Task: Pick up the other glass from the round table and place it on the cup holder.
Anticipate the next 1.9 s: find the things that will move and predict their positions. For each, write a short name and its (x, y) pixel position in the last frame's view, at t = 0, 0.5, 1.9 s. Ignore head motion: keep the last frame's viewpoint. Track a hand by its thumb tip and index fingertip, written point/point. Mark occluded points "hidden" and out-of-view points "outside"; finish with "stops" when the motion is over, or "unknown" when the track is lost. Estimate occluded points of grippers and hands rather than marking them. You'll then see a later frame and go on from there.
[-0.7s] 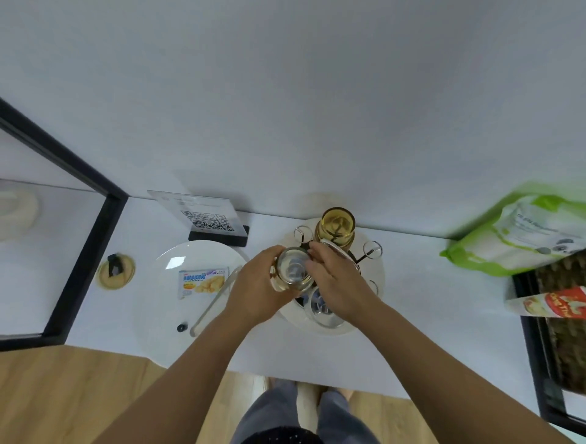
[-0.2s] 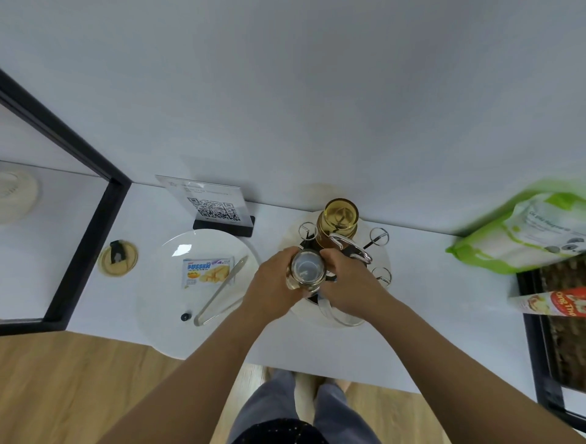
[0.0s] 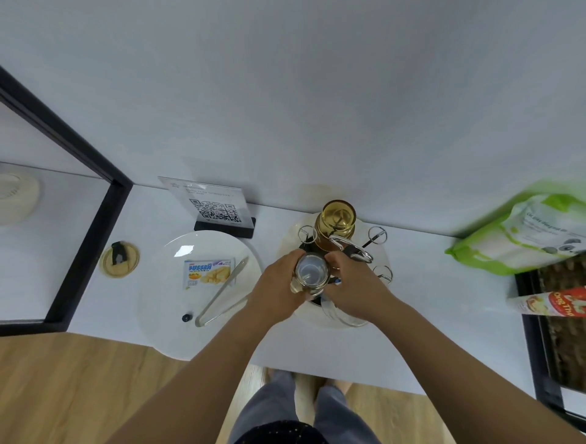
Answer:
clear glass cup: (310, 272) (312, 283) (316, 283)
left hand: (318, 288)/(309, 257) (316, 302)/(310, 265) (331, 287)/(321, 250)
right hand: (320, 284)/(321, 260) (320, 297)/(323, 268) (346, 288)/(347, 254)

